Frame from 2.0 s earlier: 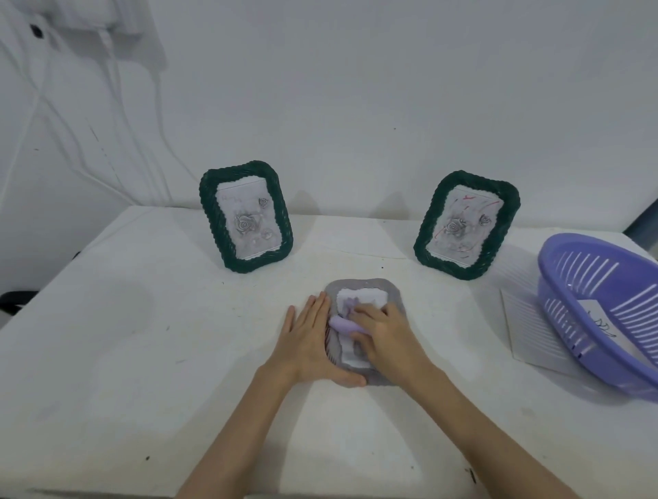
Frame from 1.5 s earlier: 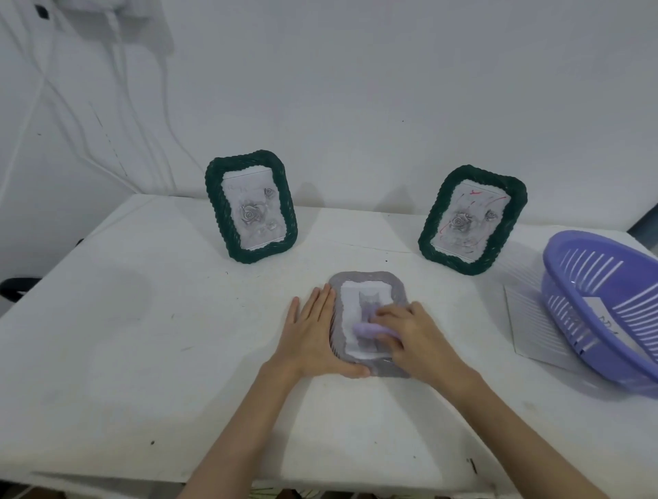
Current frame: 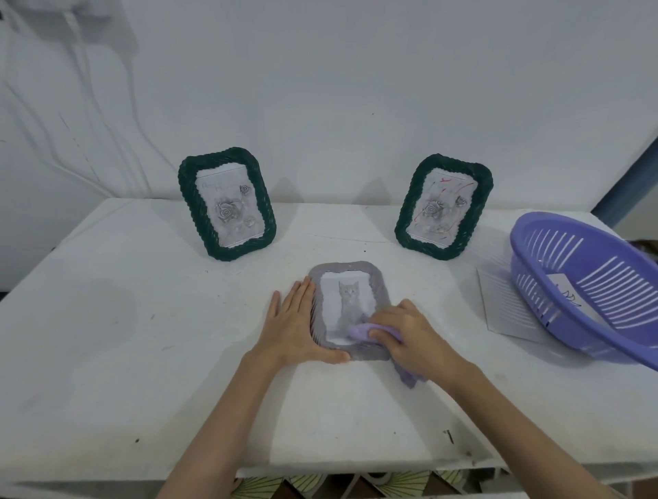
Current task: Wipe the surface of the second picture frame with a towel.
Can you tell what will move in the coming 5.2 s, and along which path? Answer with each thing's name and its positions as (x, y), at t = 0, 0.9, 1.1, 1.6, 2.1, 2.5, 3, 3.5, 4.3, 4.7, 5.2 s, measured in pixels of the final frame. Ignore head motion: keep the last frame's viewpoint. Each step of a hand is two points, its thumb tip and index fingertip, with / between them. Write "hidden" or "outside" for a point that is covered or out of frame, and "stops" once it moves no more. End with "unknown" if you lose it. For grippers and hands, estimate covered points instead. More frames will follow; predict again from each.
gray picture frame with cat drawing: (351, 311) (354, 311) (349, 311) (351, 311) (352, 313) (352, 313) (352, 313) (361, 305) (370, 259) (361, 231) (339, 179)
purple towel: (378, 335) (354, 288) (328, 301) (348, 321) (373, 291) (306, 295) (270, 318) (258, 316) stops
left hand: (348, 357)/(310, 277) (348, 355)/(311, 276) (348, 356)/(313, 276) (349, 358)/(310, 276) (357, 317)/(322, 271) (311, 285)/(292, 239) (292, 291)/(279, 263) (346, 315)/(334, 273) (350, 274)/(330, 215) (341, 252)/(324, 191) (321, 198)/(308, 146)
right hand: (373, 327)/(370, 336) (360, 289)/(355, 284) (337, 319)/(322, 310) (345, 320)/(340, 310) (376, 282)/(388, 285) (364, 282)/(359, 273) (388, 298)/(392, 303) (382, 305)/(395, 288) (387, 273)/(415, 206) (379, 250)/(404, 180) (357, 195)/(373, 141)

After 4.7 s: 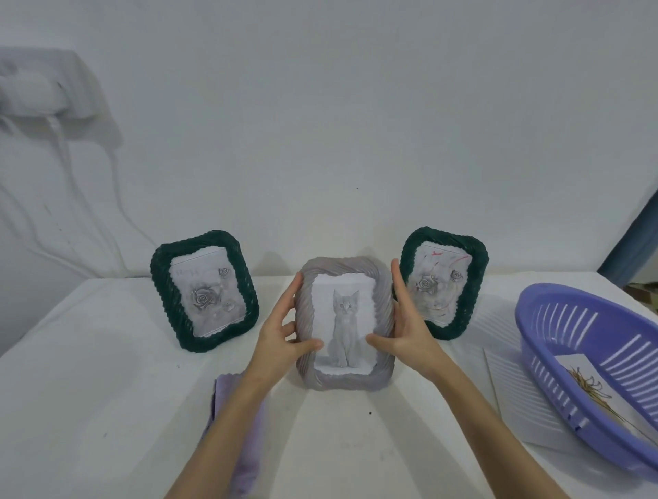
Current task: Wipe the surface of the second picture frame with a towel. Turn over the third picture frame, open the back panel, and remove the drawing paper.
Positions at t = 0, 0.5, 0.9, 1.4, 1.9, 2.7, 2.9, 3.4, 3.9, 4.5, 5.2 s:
gray picture frame with cat drawing: (344, 323) (323, 257) (323, 263) stops
green picture frame: (441, 283) (441, 283) (441, 283) (441, 283) (441, 283) (407, 295) (365, 299) (358, 338) (347, 402) (350, 409) (349, 411)
brown cardboard back panel: hidden hidden hidden hidden hidden hidden hidden (353, 337) (346, 402) (348, 408) (347, 409)
rose drawing paper with red marks: (439, 283) (439, 283) (439, 283) (439, 283) (439, 283) (406, 296) (366, 301) hidden hidden hidden hidden
left hand: (325, 344)/(304, 277) (306, 276)/(290, 224) (307, 279)/(288, 232) (305, 310)/(286, 258) (360, 302)/(368, 281) (372, 336)/(370, 278) (332, 346)/(335, 287) (334, 325)/(324, 283) (350, 386)/(304, 330) (341, 394)/(314, 357) (357, 487)/(318, 380)
right hand: (368, 340)/(389, 261) (343, 271)/(357, 217) (339, 276)/(355, 228) (341, 302)/(359, 244) (426, 317)/(434, 287) (438, 330)/(457, 275) (413, 303)/(424, 264) (384, 306)/(373, 287) (379, 355)/(373, 325) (365, 366)/(365, 354) (375, 484)/(378, 406)

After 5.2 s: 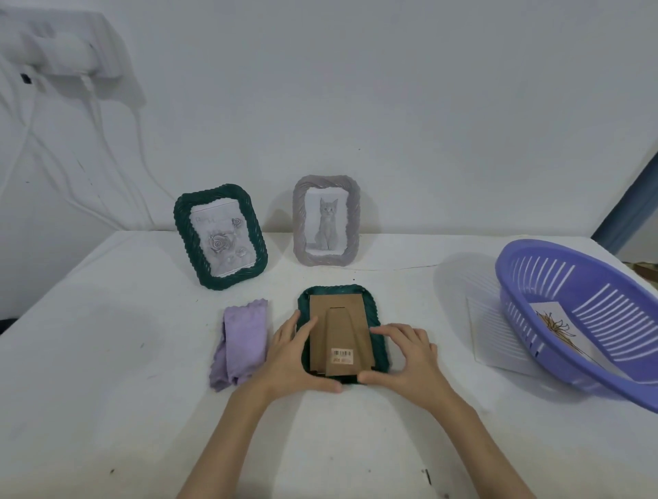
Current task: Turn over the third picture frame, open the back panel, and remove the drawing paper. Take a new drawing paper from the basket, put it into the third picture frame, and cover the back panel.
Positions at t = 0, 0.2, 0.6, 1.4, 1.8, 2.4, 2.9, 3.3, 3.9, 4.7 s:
green picture frame: (341, 334) (341, 330) (341, 329) (342, 331) (345, 336) (370, 335) stops
brown cardboard back panel: (340, 333) (340, 330) (341, 329) (342, 328) (343, 323) (287, 322) (292, 329) stops
rose drawing paper with red marks: hidden hidden hidden hidden hidden (368, 332) (366, 330) (403, 305) (484, 328) (517, 344)
left hand: (344, 387)/(317, 313) (344, 389)/(327, 339) (332, 384)/(316, 368) (338, 356)/(330, 336) (346, 365)/(330, 315) (280, 352)/(271, 304) (288, 335)/(287, 305) (386, 318)/(381, 283) (462, 331)/(457, 300) (551, 327)/(520, 279)
right hand: (358, 381)/(366, 331) (358, 391)/(369, 359) (361, 385)/(369, 367) (347, 351)/(356, 342) (362, 333)/(371, 309) (400, 321)/(397, 325) (390, 325)/(393, 316) (433, 297)/(431, 275) (554, 317)/(579, 282) (576, 329)/(586, 307)

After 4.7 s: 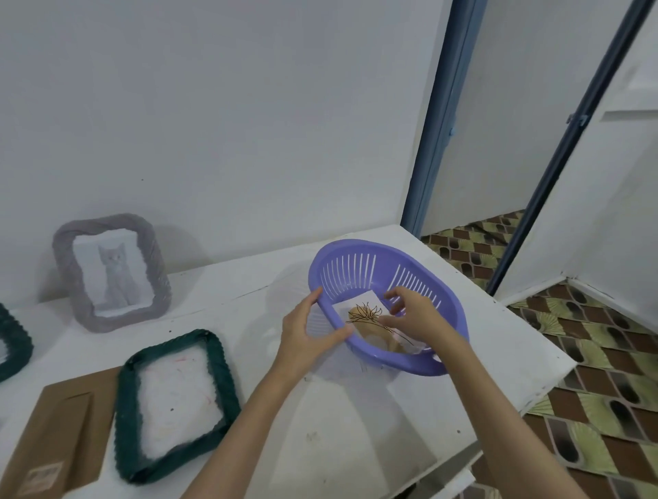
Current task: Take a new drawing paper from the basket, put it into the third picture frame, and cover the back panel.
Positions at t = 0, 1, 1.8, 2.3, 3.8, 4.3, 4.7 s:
brown cardboard back panel: (62, 435) (62, 435) (62, 435) (62, 435) (62, 435) (43, 422) (130, 363)
orange flower drawing paper: (372, 323) (375, 313) (252, 307) (140, 395) (144, 418) (135, 433) (135, 433)
left hand: (349, 326)/(322, 287) (352, 324)/(319, 274) (243, 327)/(239, 286) (150, 400)/(143, 369) (158, 427)/(139, 382) (65, 426)/outside (126, 369)/(109, 362)
right hand: (376, 318)/(382, 294) (394, 290)/(396, 289) (295, 317)/(286, 296) (201, 379)/(192, 355) (205, 407)/(210, 372) (205, 403)/(211, 365) (160, 379)/(154, 350)

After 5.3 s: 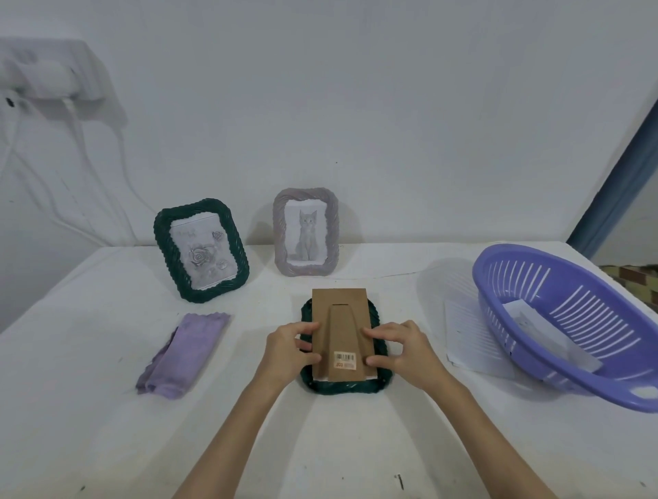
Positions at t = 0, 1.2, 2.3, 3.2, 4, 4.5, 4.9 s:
green picture frame: (344, 346) (345, 345) (345, 348) (342, 338) (340, 336) (336, 336) (333, 336)
left hand: (318, 356)/(316, 318) (316, 319)/(313, 314) (322, 317)/(320, 307) (355, 351)/(337, 314) (340, 337)/(334, 313) (310, 351)/(318, 329) (310, 349)/(316, 328)
right hand: (364, 358)/(361, 324) (368, 331)/(368, 316) (360, 311)/(360, 304) (373, 372)/(371, 342) (364, 359)/(360, 332) (318, 367)/(334, 365) (303, 373)/(339, 369)

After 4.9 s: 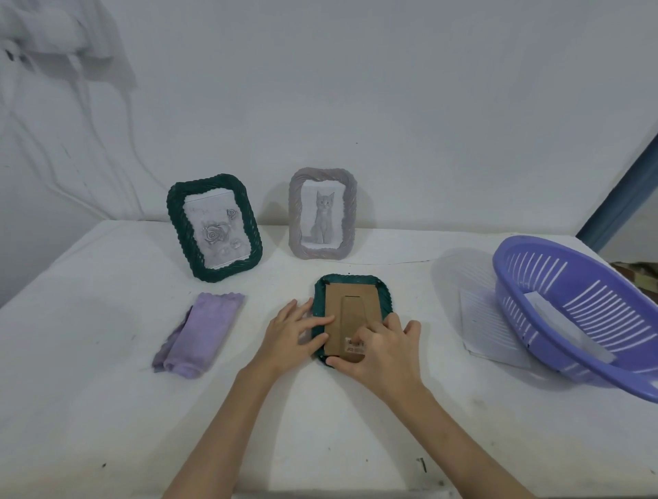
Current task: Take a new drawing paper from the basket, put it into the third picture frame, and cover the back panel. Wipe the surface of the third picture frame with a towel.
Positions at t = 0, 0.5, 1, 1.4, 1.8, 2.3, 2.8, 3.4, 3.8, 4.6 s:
purple towel: (199, 333) (199, 333) (199, 333) (199, 333) (199, 333) (199, 333) (199, 333) (199, 333) (185, 342) (324, 317)
green picture frame: (353, 321) (352, 322) (353, 321) (355, 314) (357, 287) (386, 302) (380, 308) (354, 320) stops
brown cardboard back panel: (353, 320) (352, 320) (352, 320) (354, 314) (362, 290) (391, 312) (379, 355) hidden hidden hidden
orange flower drawing paper: hidden hidden hidden hidden hidden hidden (379, 303) (352, 316) (350, 320) (352, 336)
left hand: (328, 333)/(334, 313) (328, 332)/(334, 312) (328, 332)/(334, 311) (328, 323)/(324, 295) (364, 286)/(331, 241) (379, 286)/(360, 262) (381, 324)/(361, 279) (354, 339)/(325, 291) (248, 293)/(242, 276) (326, 294)/(319, 271)
right hand: (325, 356)/(359, 354) (331, 350)/(359, 355) (336, 346)/(356, 330) (354, 334)/(383, 305) (378, 242)/(369, 223) (391, 260)/(398, 255) (414, 281)/(407, 265) (367, 324)/(376, 282) (368, 333)/(378, 290) (331, 298)/(334, 278)

